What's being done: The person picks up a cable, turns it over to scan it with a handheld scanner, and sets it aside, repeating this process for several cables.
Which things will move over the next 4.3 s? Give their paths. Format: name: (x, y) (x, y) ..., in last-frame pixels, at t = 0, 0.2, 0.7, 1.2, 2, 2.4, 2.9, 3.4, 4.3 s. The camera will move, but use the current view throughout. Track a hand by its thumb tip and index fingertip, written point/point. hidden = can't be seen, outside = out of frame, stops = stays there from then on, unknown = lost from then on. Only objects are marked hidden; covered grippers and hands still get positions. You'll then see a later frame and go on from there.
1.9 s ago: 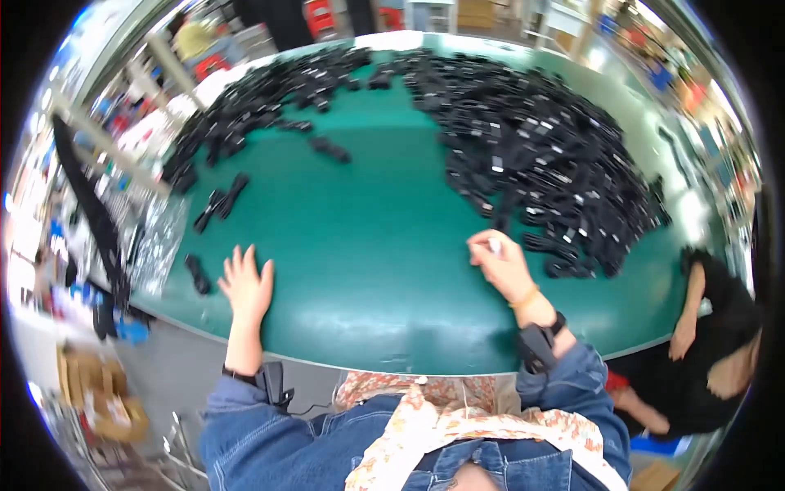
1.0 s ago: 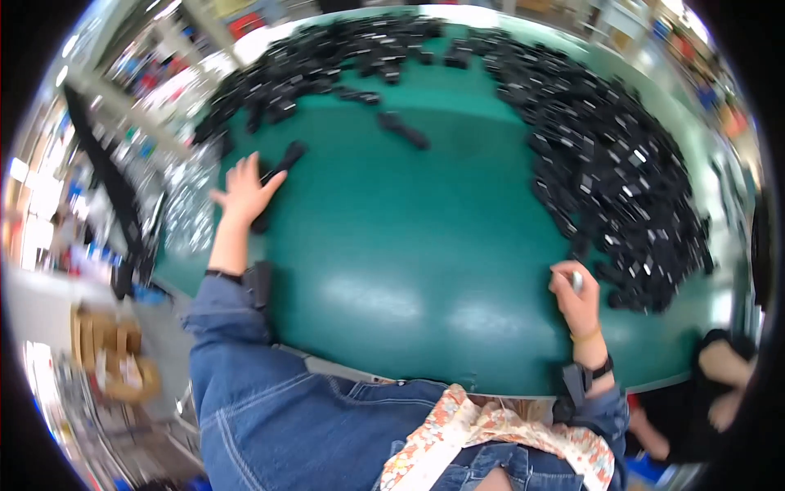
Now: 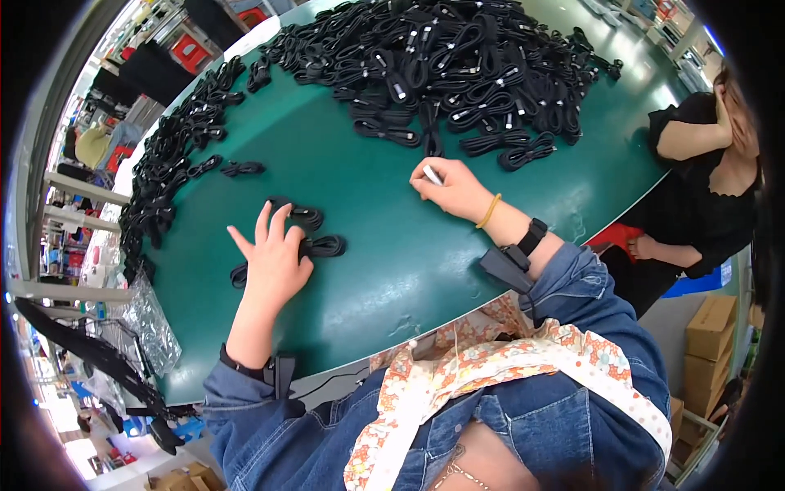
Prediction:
small grey and white handheld tool: (433, 176) (438, 172) (436, 171) (444, 166) (448, 165) (455, 161) (452, 157) (450, 156) (461, 145)
pair of coiled black cables: (302, 231) (303, 228) (341, 191) (409, 187) (410, 189) (412, 190) (408, 189) (412, 186) (401, 154)
left hand: (301, 257)/(301, 232) (283, 242)/(280, 213) (351, 229)/(350, 199) (411, 220)/(444, 187) (414, 221)/(439, 207) (422, 220)/(447, 200) (428, 223)/(435, 200) (419, 228)/(433, 203) (416, 194)/(404, 163)
right hand: (415, 185)/(415, 184) (419, 181)/(418, 183) (415, 179)/(411, 181) (421, 186)/(410, 174) (415, 192)/(424, 178) (423, 177)/(420, 166) (426, 172)/(418, 165) (426, 168)/(411, 153) (425, 157)/(426, 124)

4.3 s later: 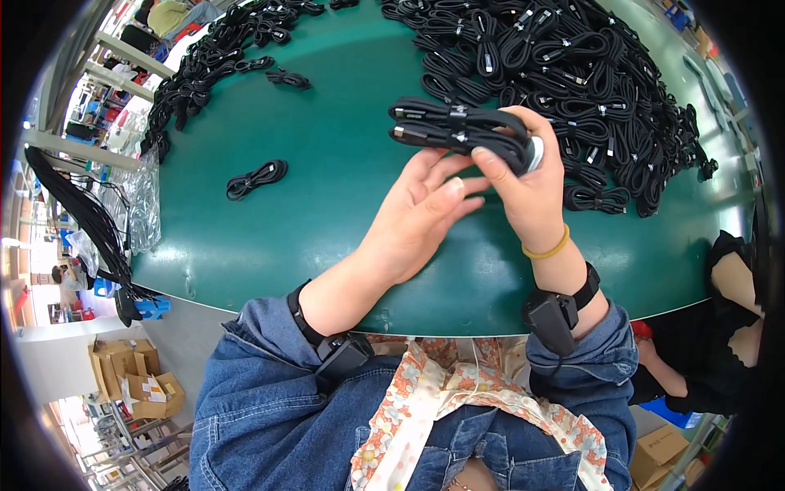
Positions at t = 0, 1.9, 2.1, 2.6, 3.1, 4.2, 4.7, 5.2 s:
small grey and white handheld tool: (535, 152) (591, 143) (529, 159) (519, 173) (519, 163) (420, 184) (433, 183) (478, 196)
coiled black cable: (256, 179) (256, 179) (251, 182) (254, 108) (304, 103) (369, 167) (363, 198) (384, 208)
coiled black cable: (288, 79) (288, 79) (288, 79) (288, 79) (302, 89) (394, 165) (386, 169) (402, 173)
left hand: (456, 183)/(460, 141) (286, 204)/(281, 168) (254, 195)/(250, 171) (255, 118)/(255, 101) (288, 113)/(296, 90) (370, 134)/(407, 139) (355, 172)/(387, 128) (397, 214)/(426, 123)
right hand: (487, 145)/(505, 109) (612, 101)/(582, 81) (544, 110)/(516, 100) (518, 135)/(494, 127) (509, 128)/(488, 123) (407, 216)/(417, 178) (417, 197)/(421, 178) (438, 223)/(425, 187)

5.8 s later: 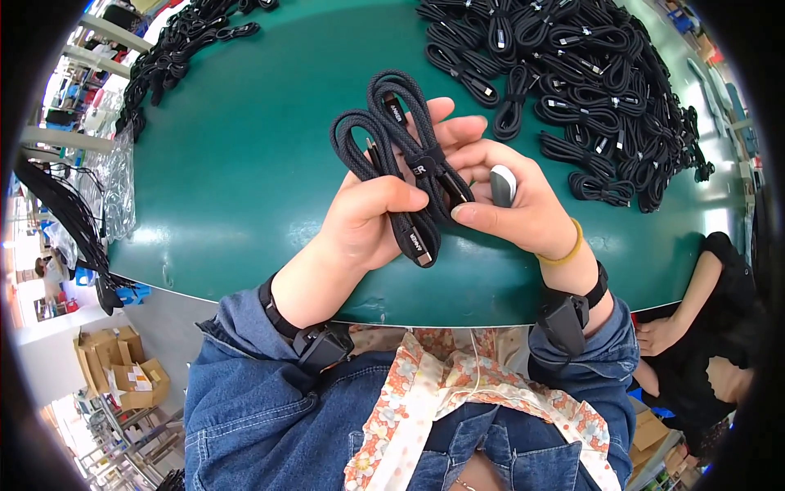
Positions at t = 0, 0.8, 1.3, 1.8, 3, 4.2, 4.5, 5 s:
small grey and white handheld tool: (502, 185) (499, 185) (496, 185) (496, 188) (422, 247) (463, 213) (552, 183) (508, 181)
coiled black cable: (385, 187) (378, 176) (375, 175) (374, 175) (326, 216) (415, 169) (545, 68) hidden
coiled black cable: (421, 150) (413, 149) (405, 147) (404, 147) (333, 176) (441, 159) (567, 62) hidden
left hand: (411, 198)/(447, 99) (395, 162)/(428, 98) (386, 145)/(409, 109) (384, 154)/(410, 102) (368, 221)/(329, 119) (429, 156)/(443, 149) (391, 129)/(403, 116) (341, 132)/(335, 107)
right hand: (459, 218)/(445, 168) (453, 227)/(440, 162) (455, 221)/(438, 153) (458, 218)/(438, 150) (426, 229)/(427, 211) (433, 219)/(437, 169) (564, 123)/(516, 96) (501, 144)/(473, 127)

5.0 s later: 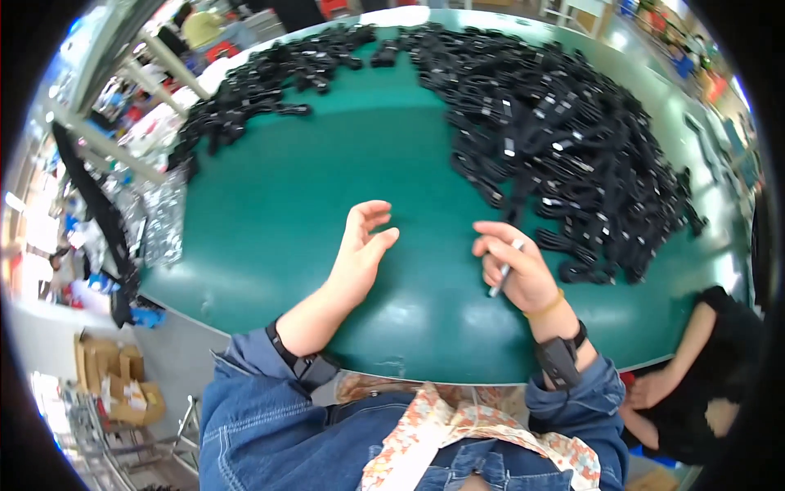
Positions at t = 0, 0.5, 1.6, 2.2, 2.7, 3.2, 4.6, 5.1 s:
small grey and white handheld tool: (505, 268) (511, 260) (486, 251) (492, 253) (487, 251) (479, 248) (475, 281) (488, 288)
bunch of coiled black cables: (221, 126) (222, 120) (328, 222) stops
coiled black cable: hidden hidden hidden (191, 151) (245, 148) (274, 191) (424, 230) (415, 225)
coiled black cable: hidden hidden hidden (181, 160) (255, 157) (270, 202) (434, 221) (420, 234)
coiled black cable: hidden hidden (203, 141) (207, 145) (233, 154) hidden (262, 202) (262, 202)
left hand: (381, 225)/(376, 203) (226, 104)/(215, 101) (278, 160)/(263, 135) (206, 146)/(196, 142) (250, 153)/(244, 143) (280, 203)/(269, 180) (431, 229)/(443, 193) (405, 236)/(420, 199)
right hand: (501, 239)/(481, 226) (517, 249)/(502, 247) (484, 231)/(475, 236) (497, 235)/(487, 241) (485, 231)/(478, 238) (475, 225)/(463, 227) (443, 277)/(456, 226) (452, 274)/(460, 242)

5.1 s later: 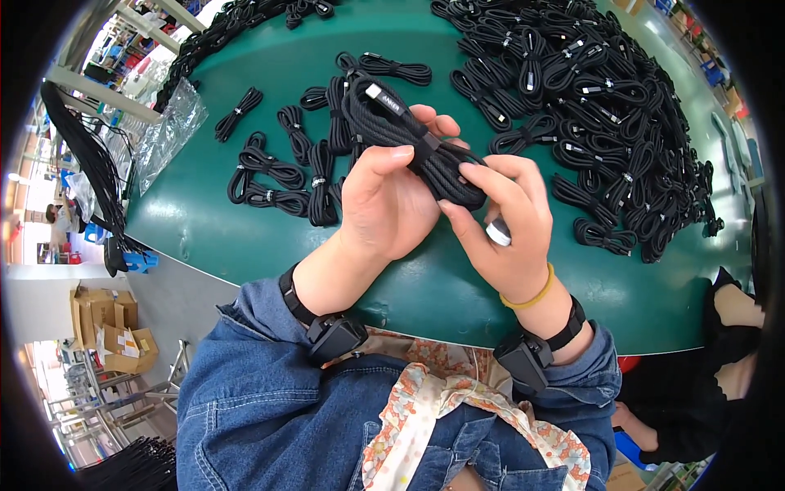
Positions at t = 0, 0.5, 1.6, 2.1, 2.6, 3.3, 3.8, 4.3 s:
small grey and white handheld tool: (498, 232) (505, 242) (524, 206) (517, 203) (508, 211) (535, 235) (534, 227) (494, 248)
coiled black cable: (415, 140) (417, 152) (419, 162) (430, 172) (423, 162) (421, 181) (422, 173) (420, 151)
coiled black cable: (420, 152) (423, 168) (460, 124) (456, 145) (455, 126) (467, 146) (457, 143) (435, 132)
left hand: (400, 150)/(424, 109) (401, 169)/(428, 113) (393, 144)/(450, 100) (415, 135)/(461, 127) (400, 138)/(448, 101) (393, 156)/(458, 93) (394, 149)/(455, 101) (389, 125)/(433, 102)
right hand: (456, 209)/(469, 167) (459, 208)/(484, 178) (536, 149)/(498, 170) (511, 152)/(493, 186) (506, 165)/(491, 174) (495, 214)/(509, 202) (485, 206)/(506, 194) (466, 210)/(477, 195)

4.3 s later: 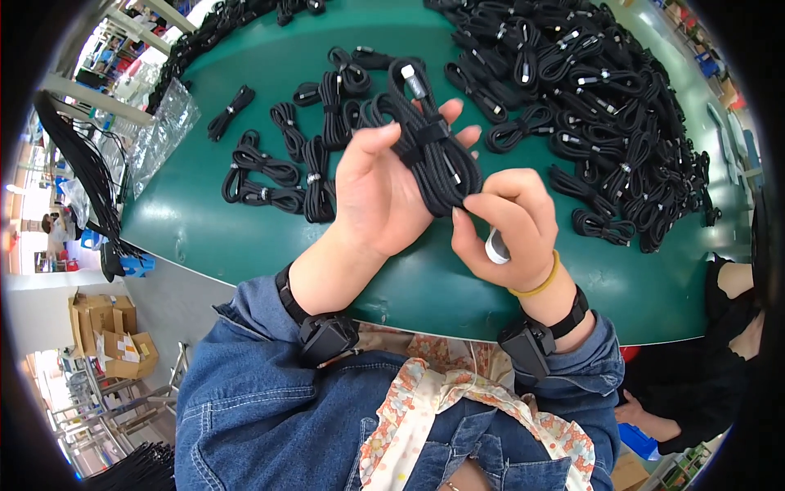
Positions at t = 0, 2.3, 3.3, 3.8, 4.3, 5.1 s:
small grey and white handheld tool: (497, 247) (515, 198) (518, 198) (525, 200) (519, 203) (532, 177)
coiled black cable: (420, 150) (449, 155) (448, 148) (438, 141) (433, 141) (437, 162)
left hand: (387, 123)/(431, 99) (441, 162)/(437, 123) (426, 150)/(433, 120) (409, 138)/(419, 116) (398, 134)/(412, 117) (381, 116)/(423, 137)
right hand: (466, 208)/(479, 194) (516, 154)/(485, 151) (534, 152)/(495, 168) (487, 191)/(502, 128) (481, 188)/(496, 131) (522, 142)/(489, 167)

